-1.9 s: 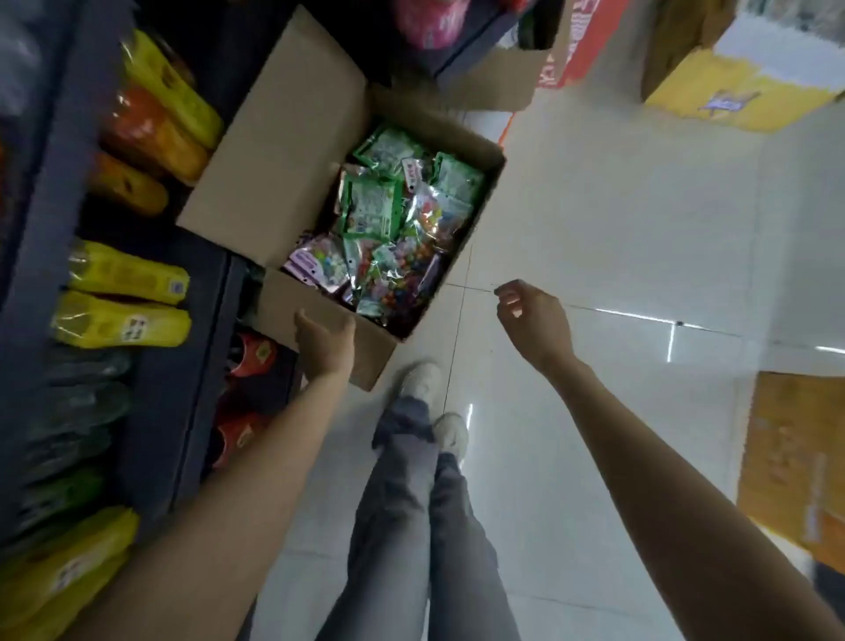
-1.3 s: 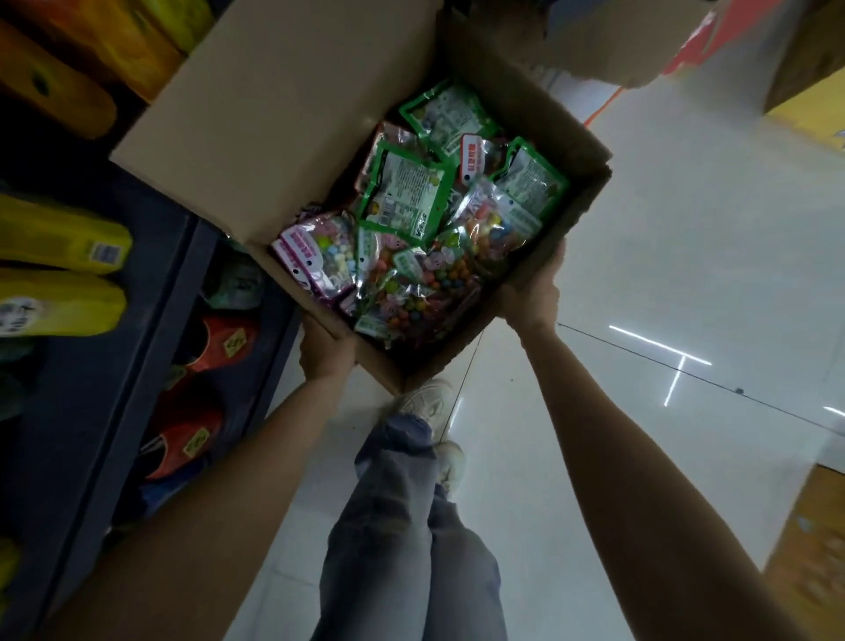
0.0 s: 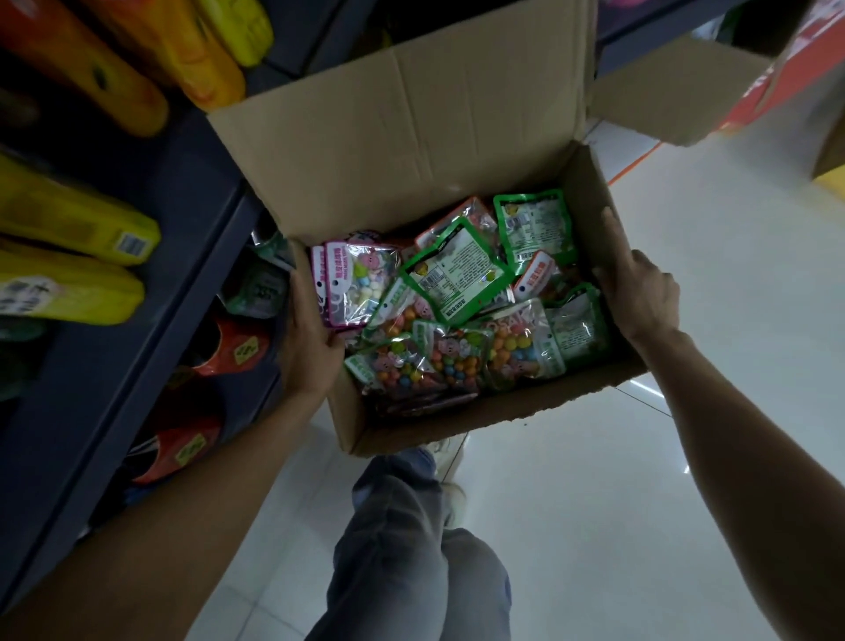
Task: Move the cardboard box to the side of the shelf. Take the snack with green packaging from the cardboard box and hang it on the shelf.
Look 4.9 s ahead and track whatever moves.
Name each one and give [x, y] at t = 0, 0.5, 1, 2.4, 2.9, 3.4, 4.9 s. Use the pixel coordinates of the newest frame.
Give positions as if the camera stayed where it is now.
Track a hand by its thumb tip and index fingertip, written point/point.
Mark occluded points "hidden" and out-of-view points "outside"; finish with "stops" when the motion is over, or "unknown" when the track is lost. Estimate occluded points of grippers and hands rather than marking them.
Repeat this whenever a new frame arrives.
open cardboard box: [442, 264] [441, 306] outside hidden hidden hidden hidden
left hand: [337, 336]/[291, 274] [304, 374]/[263, 301] [240, 564]/[260, 384] unknown
right hand: [606, 269]/[612, 210] [625, 344]/[640, 272] outside unknown

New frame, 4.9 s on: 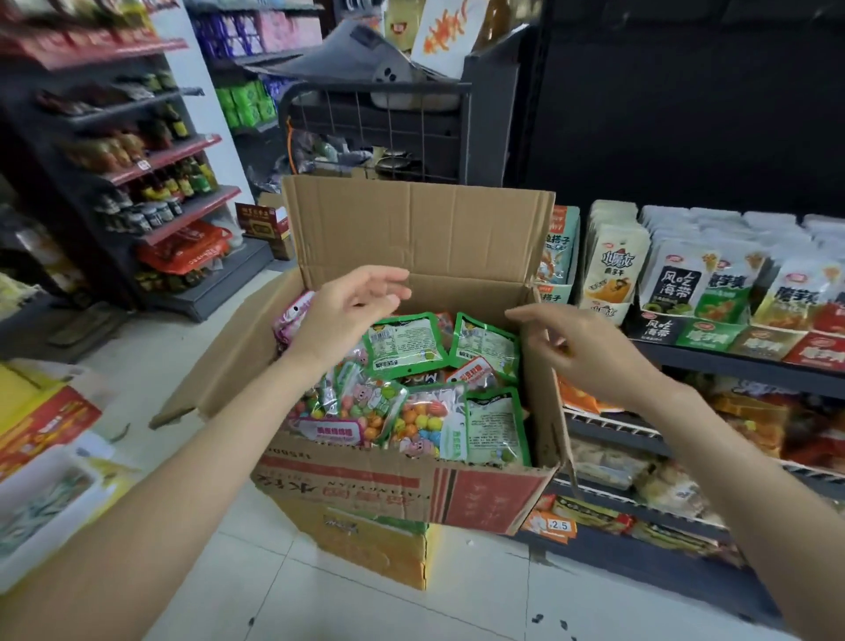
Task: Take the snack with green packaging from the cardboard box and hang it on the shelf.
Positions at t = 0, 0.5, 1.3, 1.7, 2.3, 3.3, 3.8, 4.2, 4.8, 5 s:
green candy packet: [404, 345] [415, 345] [394, 305] [461, 235] [685, 181] outside outside outside outside outside
green candy packet: [485, 348] [445, 360] [469, 286] [479, 250] [619, 282] outside outside outside outside outside
left hand: [399, 297]/[411, 275] [433, 377]/[414, 309] [410, 297]/[362, 265] [458, 219]/[434, 206] [691, 208]/[687, 173] outside outside outside outside outside
right hand: [530, 338]/[505, 309] [474, 379]/[432, 309] [490, 248]/[508, 245] [528, 242]/[527, 239] [706, 221]/[709, 187] outside outside outside outside outside

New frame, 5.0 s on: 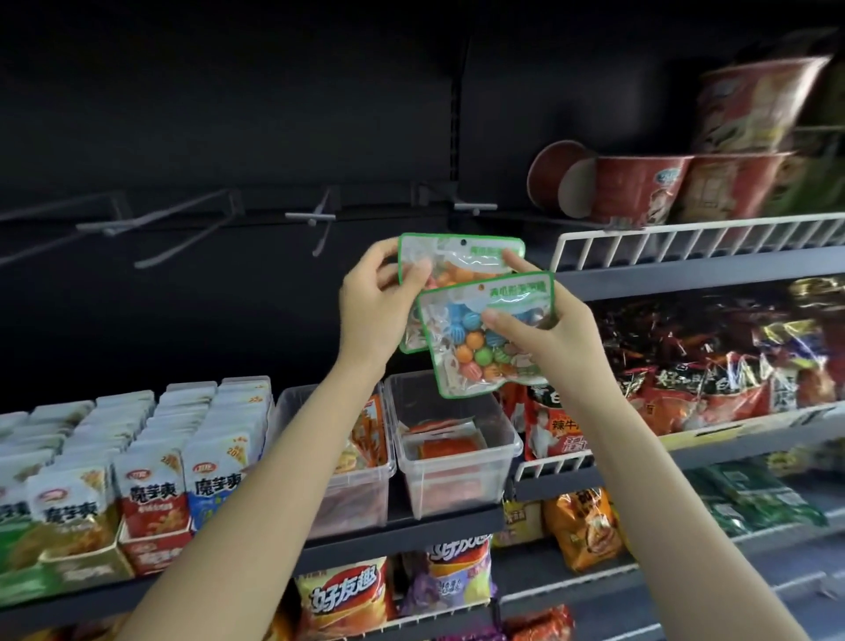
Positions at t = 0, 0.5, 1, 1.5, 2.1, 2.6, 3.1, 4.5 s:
green candy packet: [456, 271] [458, 269] [438, 254] [438, 232] [438, 232] [438, 232] hidden hidden
green candy packet: [486, 334] [474, 337] [491, 317] [454, 286] [452, 287] [456, 290] [434, 253] hidden
left hand: [423, 259]/[416, 240] [438, 270]/[440, 237] [404, 257]/[411, 233] [447, 310]/[429, 235] [438, 306]/[420, 228] [450, 308]/[414, 236] [417, 272]/[403, 205] outside
right hand: [483, 315]/[499, 256] [470, 315]/[494, 251] [491, 291]/[544, 239] [467, 263]/[485, 235] [467, 274]/[484, 246] [469, 269]/[478, 235] [441, 289]/[447, 260] outside

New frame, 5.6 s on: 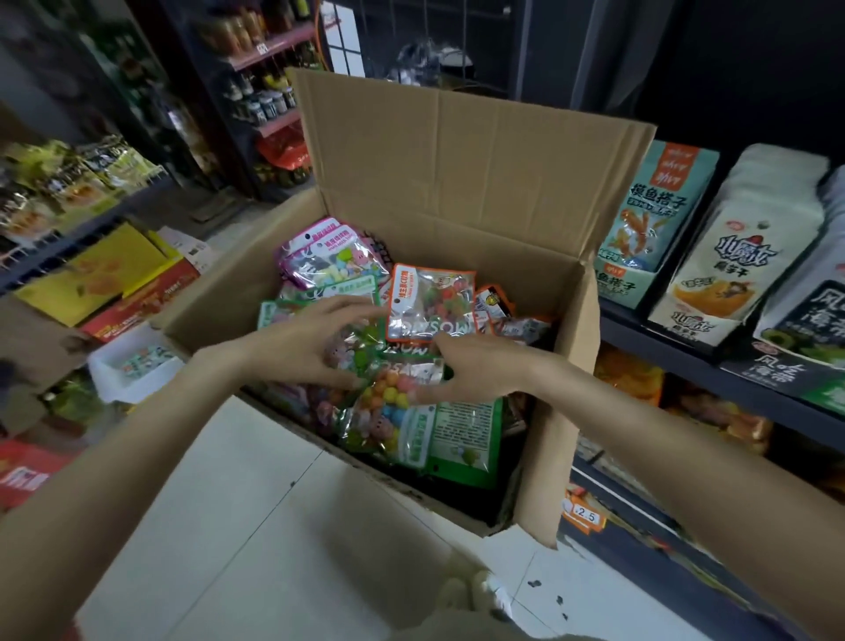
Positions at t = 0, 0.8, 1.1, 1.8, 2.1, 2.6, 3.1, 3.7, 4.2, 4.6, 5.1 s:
green candy packet: [389, 412] [432, 365] [507, 270] outside hidden hidden hidden hidden hidden hidden hidden
green candy packet: [465, 436] [497, 412] [529, 352] outside outside hidden hidden hidden hidden hidden hidden
green candy packet: [346, 359] [342, 349] [351, 290] [749, 487] outside hidden hidden hidden hidden hidden hidden
green candy packet: hidden [295, 346] [301, 326] [749, 368] outside hidden hidden hidden hidden hidden hidden
left hand: [366, 386]/[391, 306] [365, 358]/[368, 273] [365, 286]/[355, 254] outside/[760, 304] outside unknown
right hand: [409, 401]/[436, 353] [449, 361]/[460, 309] [532, 285]/[553, 262] outside unknown

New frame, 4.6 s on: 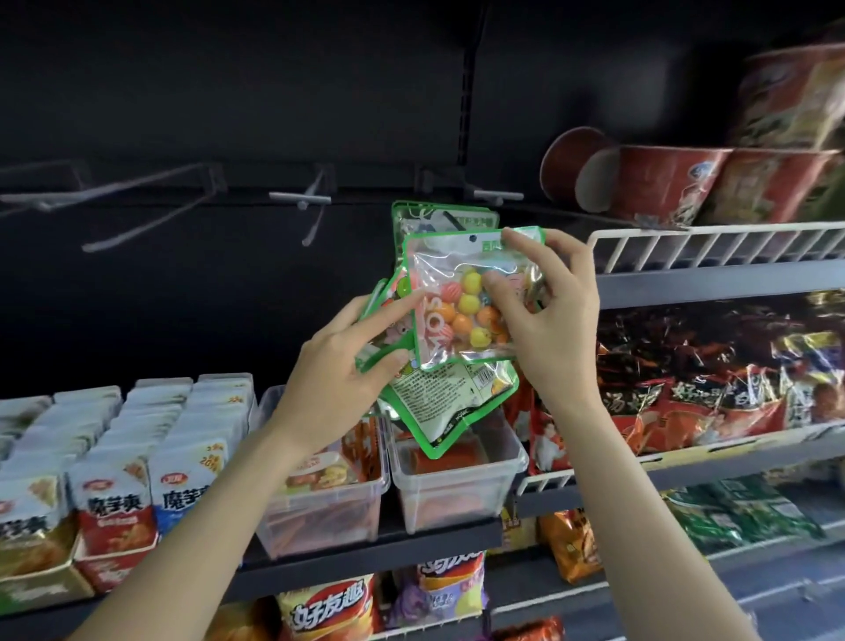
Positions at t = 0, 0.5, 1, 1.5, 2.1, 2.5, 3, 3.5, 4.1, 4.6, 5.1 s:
green candy packet: [473, 296] [468, 299] [455, 283] [434, 245] [449, 240] [449, 240] [449, 240] [449, 240] [449, 240] hidden hidden
green candy packet: [442, 397] [443, 399] [432, 380] [374, 364] [458, 360] [469, 350] [480, 310] [474, 290] [452, 270] [442, 246] [442, 246]
green candy packet: hidden hidden hidden hidden hidden hidden [420, 243] [437, 369] [417, 349] [388, 374] [475, 325]
green candy packet: [385, 324] [387, 325] [381, 310] [310, 323] [356, 362] [408, 397] [387, 317] [385, 313] [371, 311] [347, 387] [399, 387]
left hand: [406, 349]/[424, 283] [406, 348]/[422, 282] [399, 335]/[412, 267] [331, 352]/[321, 287] [383, 352]/[357, 292] [442, 358]/[428, 303] [427, 319]/[407, 249] [434, 324]/[408, 245] [410, 311]/[388, 246] [390, 373]/[397, 302] [430, 358]/[401, 309]
right hand: [491, 271]/[504, 235] [494, 272]/[503, 238] [456, 272]/[483, 227] [425, 278]/[455, 232] [468, 374]/[481, 352] [482, 371]/[465, 344] [465, 336]/[500, 258] [465, 308]/[508, 242] [440, 276]/[482, 230] [420, 311]/[448, 261] [514, 306]/[526, 321]

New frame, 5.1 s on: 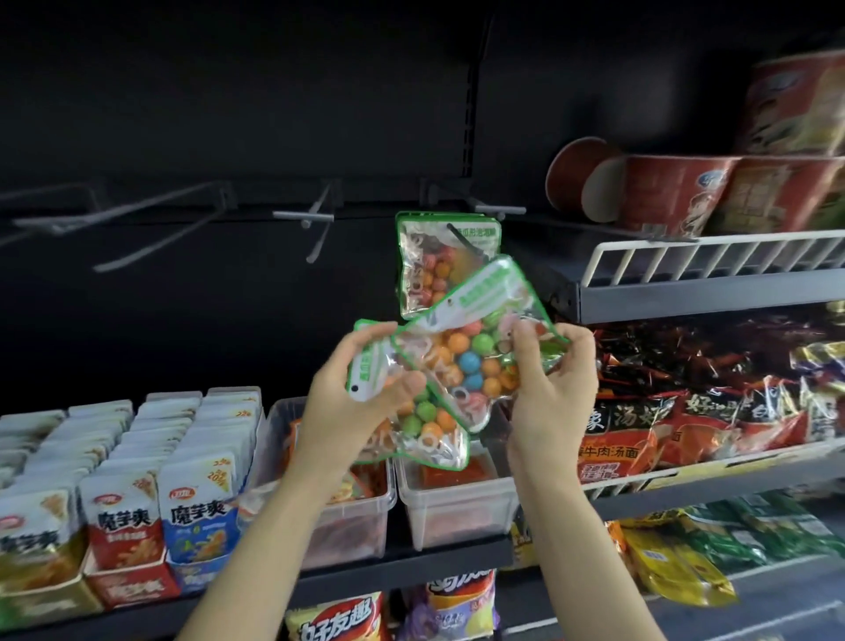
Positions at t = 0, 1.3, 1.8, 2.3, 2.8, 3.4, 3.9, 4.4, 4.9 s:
green candy packet: [478, 341] [443, 258] [449, 229] [449, 229] [449, 229] hidden hidden hidden hidden
green candy packet: [403, 403] [358, 346] [441, 388] [482, 305] [469, 302] [443, 254] [444, 267] [398, 334] hidden
left hand: [434, 374]/[405, 324] [358, 331]/[356, 290] [450, 390]/[465, 264] [457, 322]/[451, 256] [445, 309]/[435, 242] [418, 275]/[416, 208] [430, 295]/[422, 243] [119, 581]/[175, 562] outside
right hand: [519, 319]/[532, 335] [426, 270]/[476, 228] [449, 370]/[460, 367] [522, 297]/[519, 302] [508, 297]/[519, 291] [442, 282]/[468, 247] [443, 321]/[480, 274] [340, 555]/[343, 533] outside

